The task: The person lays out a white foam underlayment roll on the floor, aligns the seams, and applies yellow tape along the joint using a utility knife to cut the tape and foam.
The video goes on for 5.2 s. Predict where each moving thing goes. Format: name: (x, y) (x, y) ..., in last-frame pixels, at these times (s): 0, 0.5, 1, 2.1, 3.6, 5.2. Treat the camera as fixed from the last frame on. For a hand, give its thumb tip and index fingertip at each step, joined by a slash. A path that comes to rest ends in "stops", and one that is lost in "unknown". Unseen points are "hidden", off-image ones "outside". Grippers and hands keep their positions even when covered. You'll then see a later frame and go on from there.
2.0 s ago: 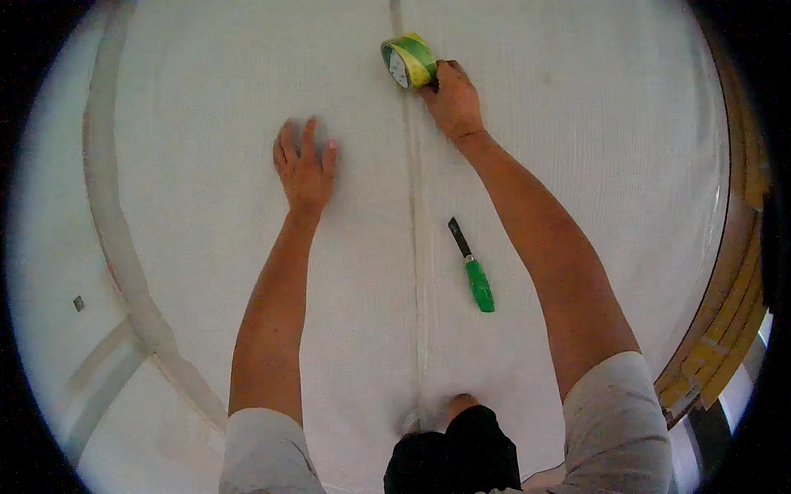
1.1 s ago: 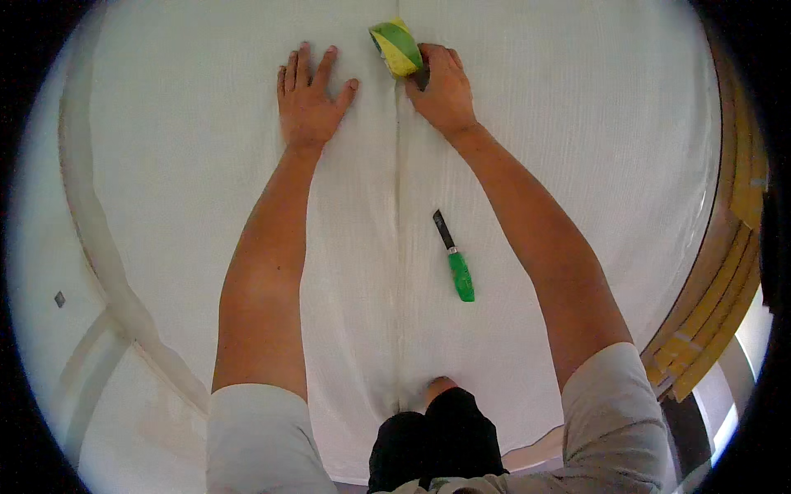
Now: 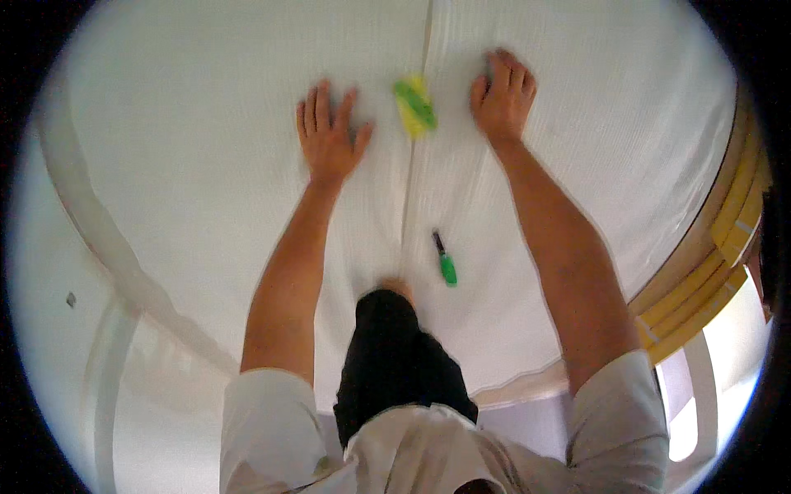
white foam underlayment sheet: (235, 185) (210, 49) (227, 14) outside hidden hidden
left hand: (369, 120)/(353, 90) outside outside unknown
right hand: (483, 75)/(490, 54) (481, 83)/(485, 64) (484, 92)/(489, 72) (488, 96)/(490, 77) outside outside

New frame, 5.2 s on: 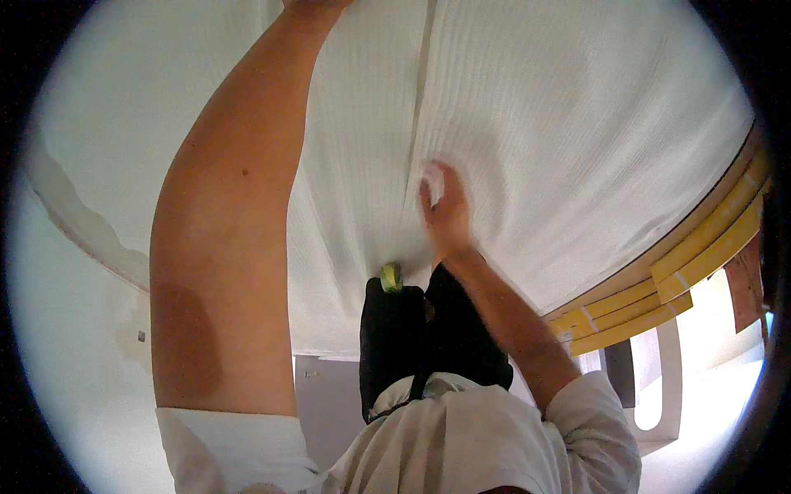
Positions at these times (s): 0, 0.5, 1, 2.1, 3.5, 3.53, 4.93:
yellow and green tape roll: (392, 278) (392, 279) outside hidden hidden hidden hidden
white foam underlayment sheet: (148, 148) outside outside outside outside outside hidden
right hand: (420, 183)/(435, 164) (390, 279)/(396, 278) (532, 33)/(521, 21) outside unknown

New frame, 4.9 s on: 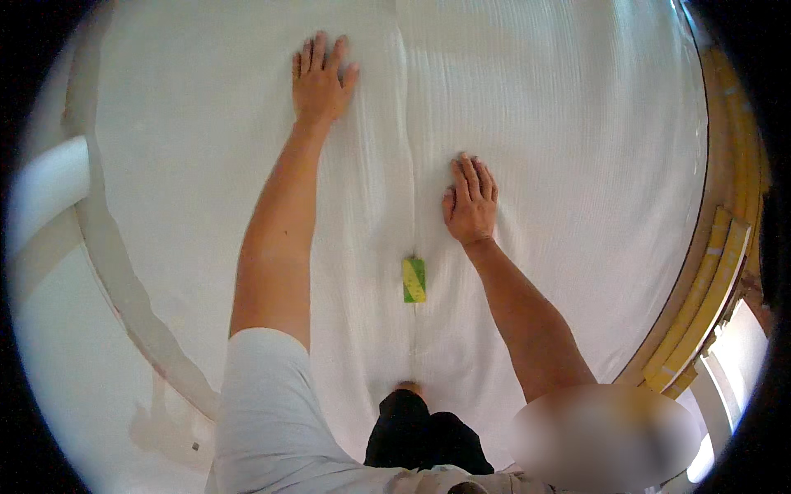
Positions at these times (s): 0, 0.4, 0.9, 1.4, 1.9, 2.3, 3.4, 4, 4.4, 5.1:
yellow and green tape roll: (414, 279) (414, 279) (414, 279) (414, 279) (414, 279) (414, 279) (414, 279) (414, 279) (389, 304) outside
white foam underlayment sheet: (235, 204) (239, 192) (255, 181) (255, 181) (255, 181) (255, 181) (304, 75) (270, 40) stops
white foam underlayment sheet: (562, 216) (584, 203) (451, 26) stops
left hand: (355, 64)/(345, 37) (361, 48)/(354, 18) (365, 81)/(357, 51) (348, 140)/(333, 107) (308, 196)/(296, 170) (254, 110)/(241, 94) (325, 17)/(314, 3) (328, 19)/(317, 2) (337, 27)/(327, 9) (342, 39)/(333, 19)
right hand: (455, 191)/(456, 163) (476, 193)/(478, 167) (472, 215)/(474, 192) (458, 70)/(466, 50) (395, 138)/(398, 116) (369, 145)/(371, 126) (423, 100)/(424, 82) (408, 182)/(416, 165) (382, 299)/(388, 309) outside

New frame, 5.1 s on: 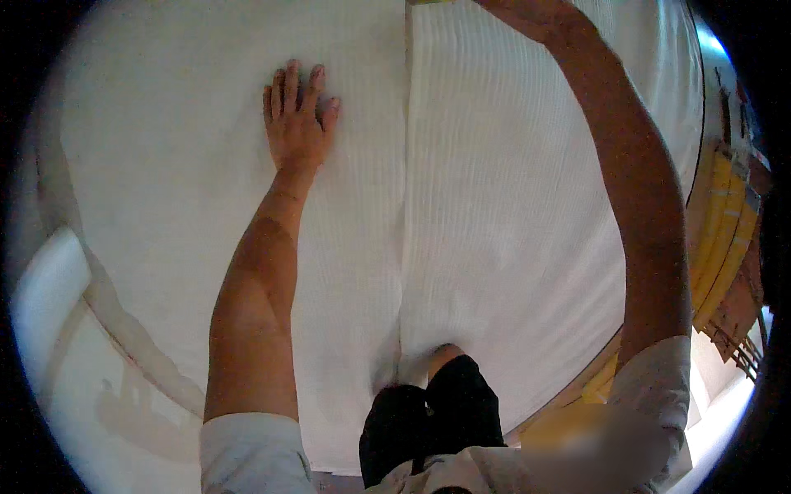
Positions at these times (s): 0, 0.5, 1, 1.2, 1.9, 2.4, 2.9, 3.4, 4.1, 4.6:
yellow and green tape roll: (429, 1) (420, 21) (430, 59) (433, 73) (443, 119) stops
white foam underlayment sheet: (222, 204) (222, 204) (222, 204) (222, 204) (222, 204) (222, 204) (222, 204) (222, 204) outside outside
white foam underlayment sheet: (544, 198) (544, 198) (544, 198) (544, 198) (544, 198) (544, 198) (630, 44) (600, 55) (576, 59) (576, 59)
left hand: (332, 104)/(319, 71) (341, 105)/(327, 75) (350, 100)/(333, 69) (349, 98)/(333, 66) (380, 112)/(372, 79) (388, 165)/(377, 129) (396, 180)/(386, 153) outside outside outside
right hand: outside (415, 45)/(422, 29) (440, 39)/(454, 18) (430, 156)/(440, 135) (518, 81)/(527, 58) (525, 37)/(533, 18) (509, 69)/(514, 47) (505, 68)/(508, 47) (505, 70)/(504, 54) outside

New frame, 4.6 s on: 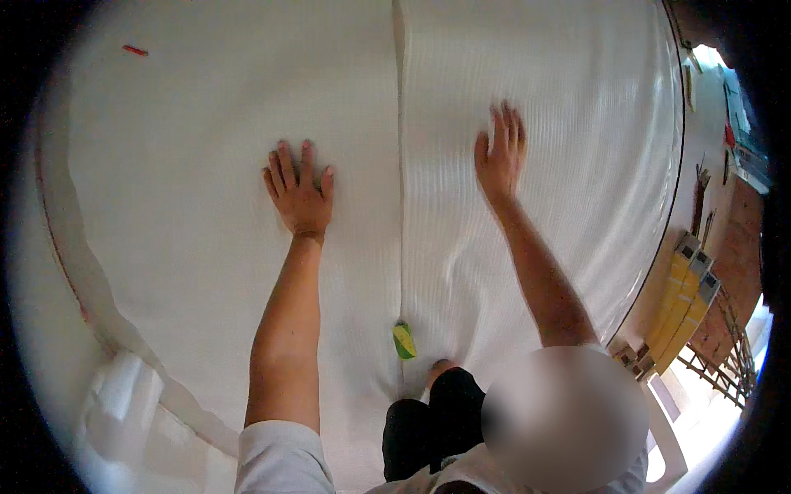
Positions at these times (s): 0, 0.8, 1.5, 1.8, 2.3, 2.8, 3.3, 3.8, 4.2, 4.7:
yellow and green tape roll: (404, 341) (404, 341) (404, 341) (404, 341) (404, 341) (374, 357) (371, 307) outside outside outside
white foam underlayment sheet: (235, 216) (235, 216) (151, 91) (175, 70) stops
white foam underlayment sheet: (544, 198) (520, 236) (564, 131) stops
left hand: (327, 169)/(307, 142) (319, 166)/(299, 139) outside outside outside outside outside outside stops
right hand: (485, 132)/(492, 106) (429, 12)/outside (416, 18)/outside (410, 18)/outside (405, 19)/outside (360, 334)/(384, 328) (356, 290)/(358, 296) outside outside outside

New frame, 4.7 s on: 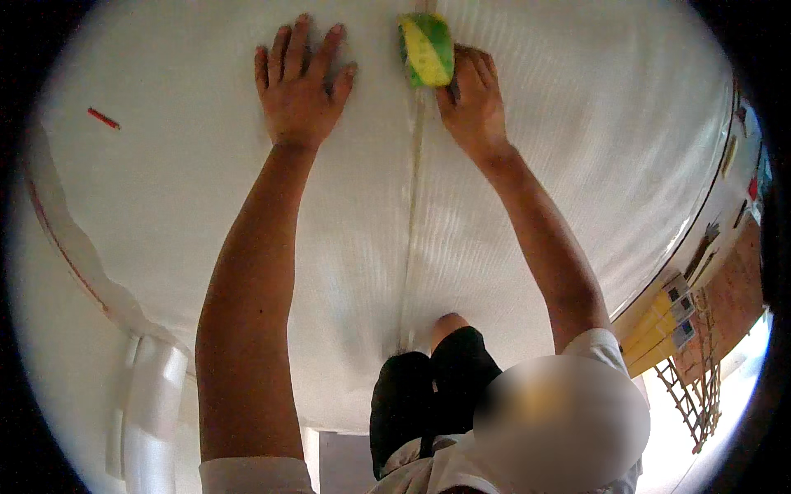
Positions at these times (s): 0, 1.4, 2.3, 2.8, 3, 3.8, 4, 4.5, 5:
yellow and green tape roll: (426, 49) (417, 28) stops
left hand: (350, 64)/(343, 28) (347, 17)/outside unknown

